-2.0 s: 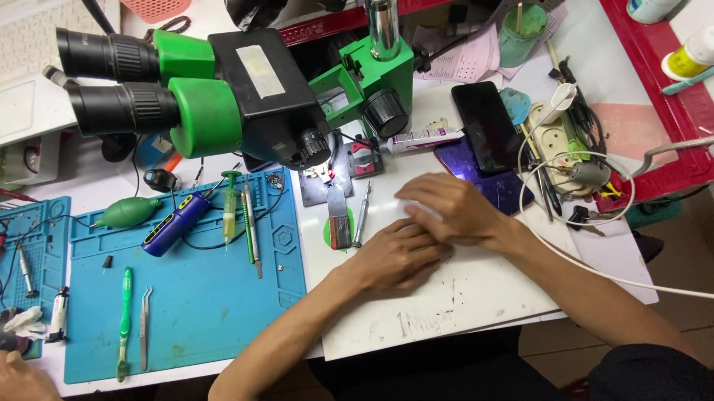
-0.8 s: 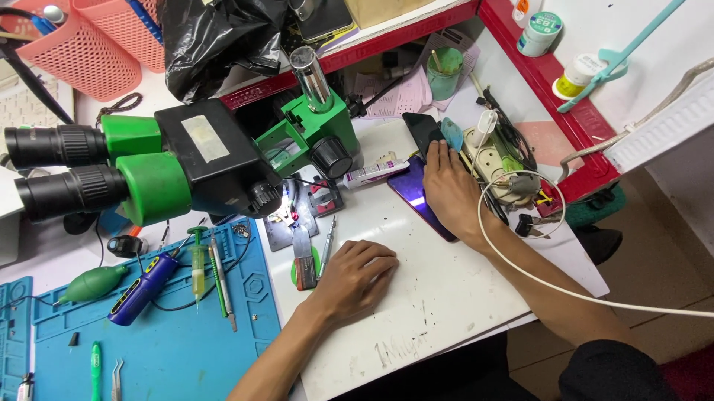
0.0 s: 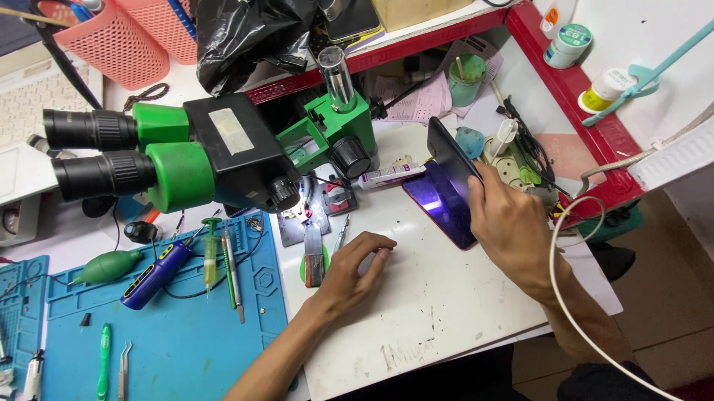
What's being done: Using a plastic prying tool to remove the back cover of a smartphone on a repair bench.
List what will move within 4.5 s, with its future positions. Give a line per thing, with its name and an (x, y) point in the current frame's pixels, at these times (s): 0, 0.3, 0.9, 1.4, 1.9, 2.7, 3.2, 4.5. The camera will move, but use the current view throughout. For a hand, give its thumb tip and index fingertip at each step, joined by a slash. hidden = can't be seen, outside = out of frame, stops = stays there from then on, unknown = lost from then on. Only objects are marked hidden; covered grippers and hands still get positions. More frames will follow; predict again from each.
black smartphone: (457, 163) (402, 227) (354, 246) (357, 245) (357, 247) (364, 251) (371, 256) (373, 276)
purple-screened phone with red frame: (446, 205) (446, 205) (446, 205) (446, 205) (451, 201) (464, 201) stops
left hand: (386, 251)/(396, 245) (357, 234)/(368, 207) (332, 224)/(355, 214) (331, 224)/(345, 214) (332, 228)/(342, 214) (348, 218)/(358, 228) (369, 265)/(366, 226) (324, 226)/(339, 225)
right hand: (470, 184)/(471, 172) (422, 247)/(416, 225) (363, 304)/(348, 236) (378, 244)/(365, 204) (385, 235)/(378, 205) (378, 248)/(367, 230) (377, 236)/(365, 235) (381, 284)/(360, 260)

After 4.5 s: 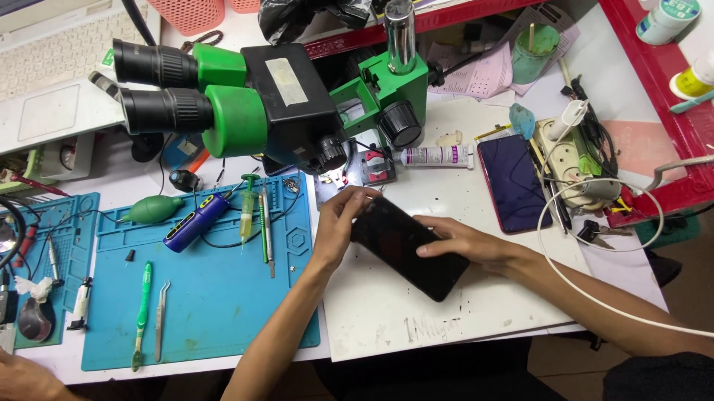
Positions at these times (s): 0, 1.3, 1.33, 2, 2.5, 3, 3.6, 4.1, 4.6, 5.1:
black smartphone: (409, 247) (413, 225) (414, 224) (418, 223) (417, 222) (422, 224) (426, 212) stops
thin metal pry blade with dark handle: (339, 226) (339, 226) (339, 226) (339, 226) (335, 229) (363, 248) (395, 279) stops
left hand: (364, 193)/(378, 193) (374, 204)/(372, 199) (371, 203)/(370, 199) (343, 194)/(337, 200) (348, 214)/(334, 207) (379, 218)/(379, 223) (419, 249)/(412, 269) stops
right hand: (416, 256)/(395, 231) (422, 224)/(394, 201) (422, 223)/(395, 200) (427, 212)/(401, 199) (423, 213)/(400, 199) (420, 225)/(399, 194) (419, 207)/(411, 182) (418, 209)/(416, 179) (420, 212)/(429, 175) (416, 218)/(428, 180)

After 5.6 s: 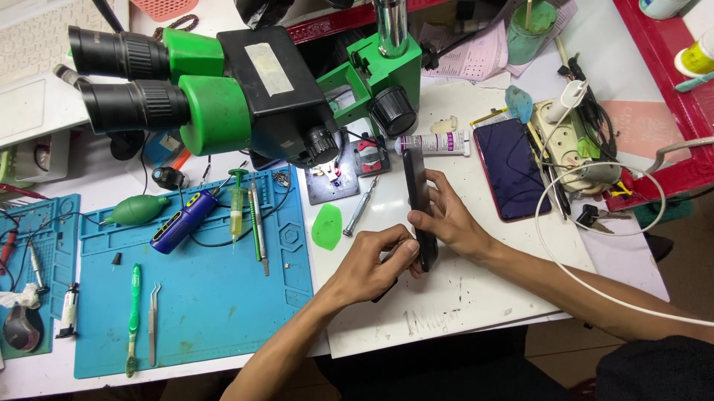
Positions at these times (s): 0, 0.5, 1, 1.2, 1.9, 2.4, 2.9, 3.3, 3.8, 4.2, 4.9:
black smartphone: (419, 208) (414, 222) (415, 222) (414, 221) (414, 211) (414, 217) (411, 227) (412, 222) (409, 232) (411, 235) (417, 232)
thin metal pry blade with dark handle: (390, 275) (387, 275) (391, 276) (389, 274) (392, 274) (388, 275) (374, 275) (384, 273) (380, 266) stops
left hand: (420, 241)/(415, 262) (414, 235)/(412, 257) (415, 234)/(415, 259) (411, 232)/(410, 256) (405, 230)/(409, 250) (404, 231)/(406, 254) (403, 238)/(401, 257) (399, 227)/(402, 246) (393, 223)/(399, 242) (389, 220)/(396, 234) (394, 223)/(401, 236)
right hand: (409, 217)/(413, 176) (407, 227)/(403, 188) (409, 224)/(400, 192) (411, 215)/(401, 190) (415, 208)/(410, 186) (411, 214)/(406, 187) (405, 224)/(398, 194) (406, 224)/(400, 192) (407, 235)/(397, 198) (406, 238)/(396, 199) (403, 253)/(399, 178)

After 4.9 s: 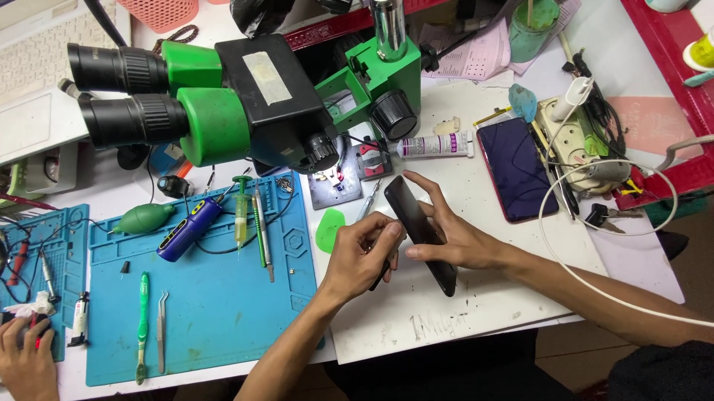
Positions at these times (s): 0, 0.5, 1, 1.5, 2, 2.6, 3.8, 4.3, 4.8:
black smartphone: (421, 235) (429, 241) (427, 242) (425, 249) (425, 244) (419, 246) (415, 250) (424, 252) (428, 252)
thin metal pry blade with dark handle: (383, 266) (383, 268) (385, 270) (369, 269) (393, 270) (402, 272) (379, 265) (379, 266) (369, 266)
left hand: (398, 227)/(404, 240) (398, 230)/(406, 241) (397, 229)/(405, 241) (391, 236)/(396, 249) (405, 224)/(415, 233) (400, 225)/(412, 236) (379, 215)/(391, 227) (388, 219)/(396, 233) (385, 220)/(391, 235)
right hand: (407, 256)/(402, 180) (413, 239)/(387, 185) (412, 242)/(389, 188) (408, 249)/(386, 193) (411, 245)/(397, 189) (406, 243)/(399, 184) (399, 249)/(389, 186) (407, 250)/(392, 198) (410, 241)/(389, 206)

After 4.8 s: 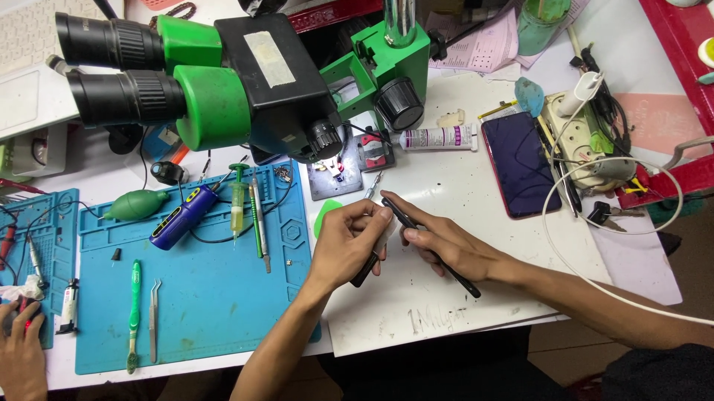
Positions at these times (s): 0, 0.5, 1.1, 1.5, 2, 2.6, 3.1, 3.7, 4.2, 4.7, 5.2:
black smartphone: (431, 246) (430, 251) (435, 239) (432, 237) (434, 233) (434, 229) (440, 222) (438, 223) (441, 218) (446, 210) (457, 202)
thin metal pry blade with dark handle: (371, 258) (354, 257) (308, 207) hidden hidden hidden (295, 228) stops
green plastic prying card: (328, 221) (328, 221) (328, 221) (328, 221) (328, 223) (329, 236) (371, 222) (416, 255) (426, 264) (429, 265) (434, 268)
left hand: (387, 213)/(393, 228) (380, 224)/(384, 236) (326, 203)/(325, 205) (341, 223)/(319, 207) (337, 242)/(329, 212) (333, 254)/(327, 208) (380, 223)/(382, 223) (432, 242)/(437, 253) (443, 250)/(449, 260) (449, 254)/(449, 265) (451, 257)/(440, 272)
right hand: (412, 234)/(391, 198) (407, 242)/(385, 206) (414, 226)/(391, 192) (416, 227)/(393, 183) (416, 220)/(395, 181) (417, 214)/(397, 178) (424, 204)/(410, 161) (428, 203)/(418, 155) (432, 200)/(425, 150) (438, 193)/(442, 142) (447, 188)/(465, 130)

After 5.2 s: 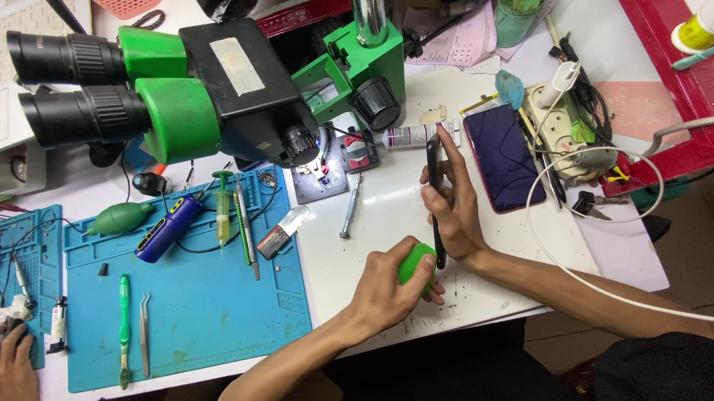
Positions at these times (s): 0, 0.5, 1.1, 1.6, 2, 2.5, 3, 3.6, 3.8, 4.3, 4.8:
black smartphone: (437, 202) (438, 201) (436, 202) (435, 201) (432, 203) (419, 222) (407, 230) (409, 235) (414, 238) (422, 242) (432, 236)
green plastic prying card: (417, 270) (416, 268) (419, 269) (419, 266) (419, 265) (406, 266) (387, 251) (369, 241) (371, 245) (378, 243) (336, 217)
left hand: (434, 257)/(425, 273) (433, 260)/(427, 271) (437, 262)/(428, 272) (439, 260)/(425, 274) (436, 259)/(422, 272) (418, 249)/(416, 260) (397, 232)/(403, 246) (375, 219)/(386, 234) (372, 220)/(378, 232) (377, 223)/(382, 226) (347, 207)/(354, 207)
right hand: (426, 188)/(442, 129) (424, 195)/(447, 132) (436, 189)/(443, 131) (436, 188)/(441, 132) (429, 192)/(431, 138) (422, 197)/(403, 154) (402, 208)/(378, 164) (388, 256)/(369, 175) (391, 245)/(365, 177) (398, 233)/(366, 192) (403, 225)/(370, 212)

